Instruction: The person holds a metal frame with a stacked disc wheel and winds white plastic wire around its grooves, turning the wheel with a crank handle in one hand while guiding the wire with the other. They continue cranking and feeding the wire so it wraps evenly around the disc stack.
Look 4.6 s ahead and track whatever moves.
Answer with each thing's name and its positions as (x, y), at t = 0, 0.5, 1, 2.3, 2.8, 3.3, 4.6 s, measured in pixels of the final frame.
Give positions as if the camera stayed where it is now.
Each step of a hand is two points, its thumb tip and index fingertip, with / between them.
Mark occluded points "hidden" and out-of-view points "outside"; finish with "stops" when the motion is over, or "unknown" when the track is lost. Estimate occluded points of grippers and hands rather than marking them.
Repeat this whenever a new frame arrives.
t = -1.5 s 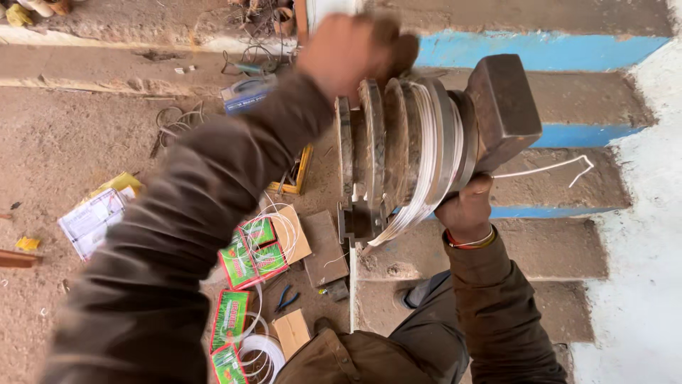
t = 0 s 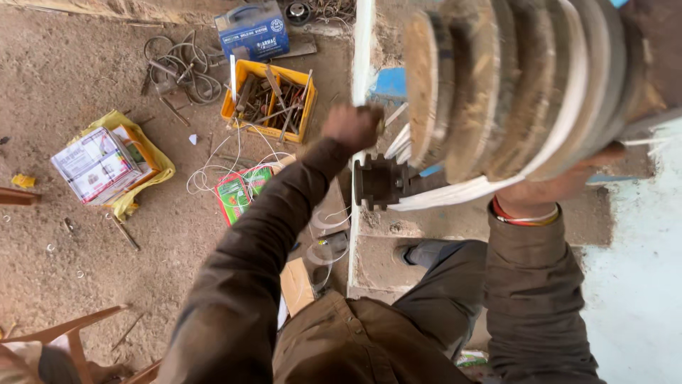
metal winding frame with stacked discs: (527, 101) (514, 59) (463, 105) (531, 88) (512, 51) (454, 94) (499, 85)
olive-green wire guide handle: (376, 119) (382, 210) outside hidden (384, 235) hidden outside
white plastic wire: (554, 133) (495, 84) (452, 134) (566, 104) (495, 91) hidden (500, 116)
left hand: (390, 122)/(382, 119) (386, 203)/(376, 202) outside (362, 169)/(358, 165) (374, 223)/(371, 216) unknown
right hand: (610, 130)/(577, 85) (505, 122)/(569, 81) (480, 153)/(476, 133) (584, 130)/(620, 63) (522, 117)/(561, 52) (450, 131)/(467, 96) (550, 141)/(534, 84)

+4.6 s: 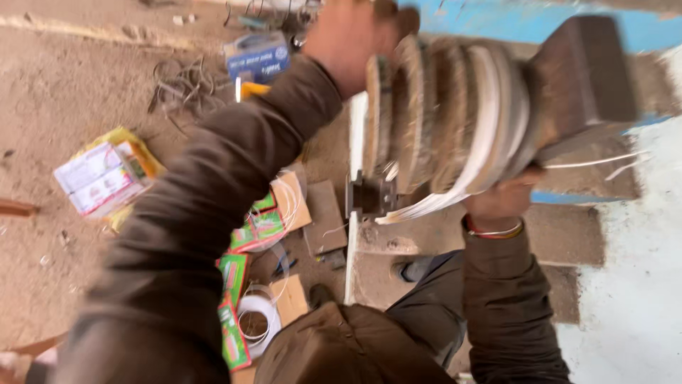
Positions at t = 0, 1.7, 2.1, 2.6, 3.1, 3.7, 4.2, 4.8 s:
metal winding frame with stacked discs: (480, 123) (472, 172) (475, 153) (459, 112) (445, 152) (495, 126) (466, 170) (498, 134)
olive-green wire guide handle: (403, 23) (427, 50) (388, 177) (367, 244) (383, 66) (372, 260) (391, 27) (372, 264)
white plastic wire: (482, 149) (467, 209) (489, 173) (442, 136) (437, 184) (492, 153) (469, 200) (496, 154)
left hand: (415, 47)/(411, 22) (400, 43)/(390, 43) (373, 207)/(372, 197) (364, 242)/(359, 238) (389, 55)/(377, 36) (369, 259)/(372, 253) outside (371, 253)/(365, 250)
right hand: (525, 170)/(509, 122) (465, 205)/(496, 172) (559, 178)/(513, 125) (484, 148)/(487, 127) (444, 185)/(465, 166) (540, 186)/(539, 124) (522, 215)/(487, 157) (496, 185)/(560, 166)

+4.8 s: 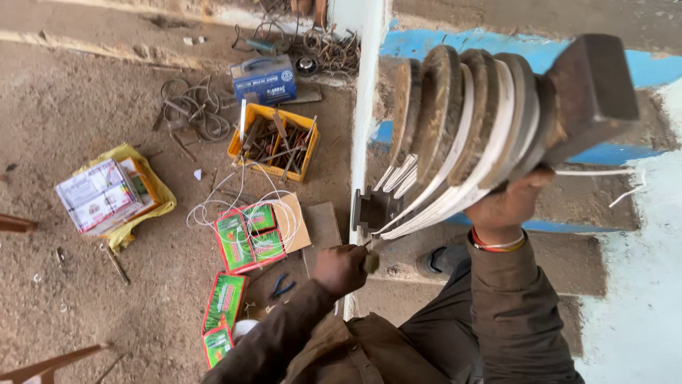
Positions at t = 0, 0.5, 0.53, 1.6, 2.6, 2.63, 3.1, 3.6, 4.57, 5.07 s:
metal winding frame with stacked discs: (490, 128) (456, 149) (458, 147) (448, 162) (465, 166) (469, 166) (514, 149) (483, 153) (467, 185) (491, 135)
olive-green wire guide handle: (370, 260) (399, 58) (389, 68) (383, 82) (407, 52) (400, 75) (368, 258) (411, 57) (359, 21) (364, 262)
white plastic wire: (490, 155) (454, 175) (457, 173) (443, 185) (462, 188) (467, 190) (521, 176) (481, 177) (468, 204) (482, 164)
left hand: (369, 249)/(363, 247) (388, 60)/(398, 48) (388, 60)/(398, 48) (390, 77)/(383, 73) (418, 74)/(388, 55) (418, 74)/(388, 55) (371, 255)/(363, 253) (378, 46)/(390, 34) (372, 18)/(363, 20) (362, 260)/(354, 258)
right hand: (488, 177)/(547, 156) (459, 187)/(477, 155) (464, 187)/(482, 153) (445, 188)/(477, 156) (482, 201)/(497, 155) (488, 203)/(499, 157) (562, 202)/(559, 143) (494, 195)/(518, 149) (474, 209)/(491, 170) (497, 200)/(515, 162)

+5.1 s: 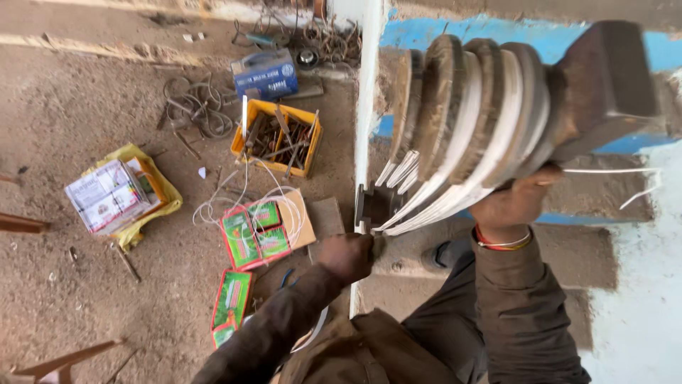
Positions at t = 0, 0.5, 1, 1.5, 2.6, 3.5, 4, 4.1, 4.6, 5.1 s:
metal winding frame with stacked discs: (501, 119) (477, 148) (484, 112) (456, 126) (440, 171) (472, 122) (467, 167) (481, 169) (482, 116) (470, 158)
olive-green wire guide handle: (377, 245) (373, 240) (368, 236) hidden hidden (369, 248) (368, 102) (353, 148) (364, 266) (359, 98)
white plastic wire: (492, 149) (477, 145) (464, 141) hidden hidden (461, 136) (468, 201) (484, 184) (473, 136) (467, 181)
right hand: (506, 182)/(524, 145) (543, 185)/(508, 140) (493, 171)/(550, 127) (471, 161)/(479, 116) (444, 191)/(474, 156) (462, 159)/(534, 141) (533, 213)/(512, 146) (551, 211)/(518, 154) (453, 154)/(553, 152) (464, 191)/(524, 182)

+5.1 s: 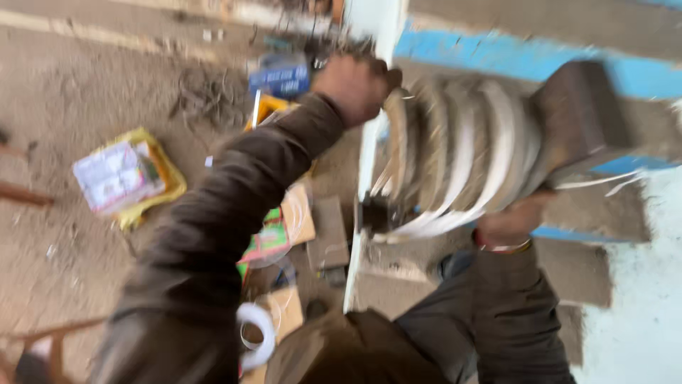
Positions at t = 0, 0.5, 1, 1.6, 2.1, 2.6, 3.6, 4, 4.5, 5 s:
metal winding frame with stacked discs: (490, 149) (500, 110) (478, 165) (509, 131) (482, 119) (463, 158) (482, 197) (523, 185) (498, 140) hidden
olive-green wire guide handle: (392, 87) (373, 239) (433, 44) (366, 241) (370, 240) (412, 50) (418, 88) (422, 161) (428, 267) (469, 103)
white plastic wire: (485, 171) (490, 134) (476, 186) (508, 164) (460, 149) (456, 182) (478, 224) (539, 201) (486, 171) (527, 227)
left hand: (396, 86)/(396, 79) (368, 233)/(367, 226) (431, 22)/(425, 14) (366, 241)/(362, 243) (369, 237)/(367, 235) (419, 70)/(407, 53) (417, 80)/(404, 73) (377, 244)/(373, 231) (428, 255)/(375, 254) (479, 90)/(467, 75)
right hand: (481, 181)/(540, 171) (476, 161)/(554, 148) (475, 195)/(549, 183) (485, 172)/(578, 172) (500, 154)/(537, 118) (479, 184)/(491, 151) (506, 236)/(560, 216) (598, 230)/(576, 174) (485, 164)/(551, 145) unknown

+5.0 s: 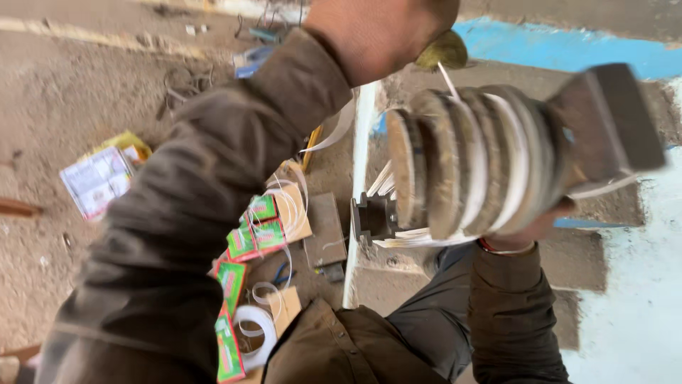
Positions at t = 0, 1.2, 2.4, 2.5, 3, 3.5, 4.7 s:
metal winding frame with stacked discs: hidden (487, 156) (470, 161) (486, 165) (476, 121) (480, 149) (474, 157)
olive-green wire guide handle: (442, 50) (397, 74) (414, 24) (367, 121) (376, 253) (381, 84) hidden
white plastic wire: (503, 181) (483, 178) (467, 189) (478, 184) (459, 143) (476, 171) hidden
left hand: (451, 33)/(439, 18) (391, 88)/(382, 82) outside (362, 116)/(360, 116) (368, 250)/(364, 243) (390, 102)/(388, 87) unknown

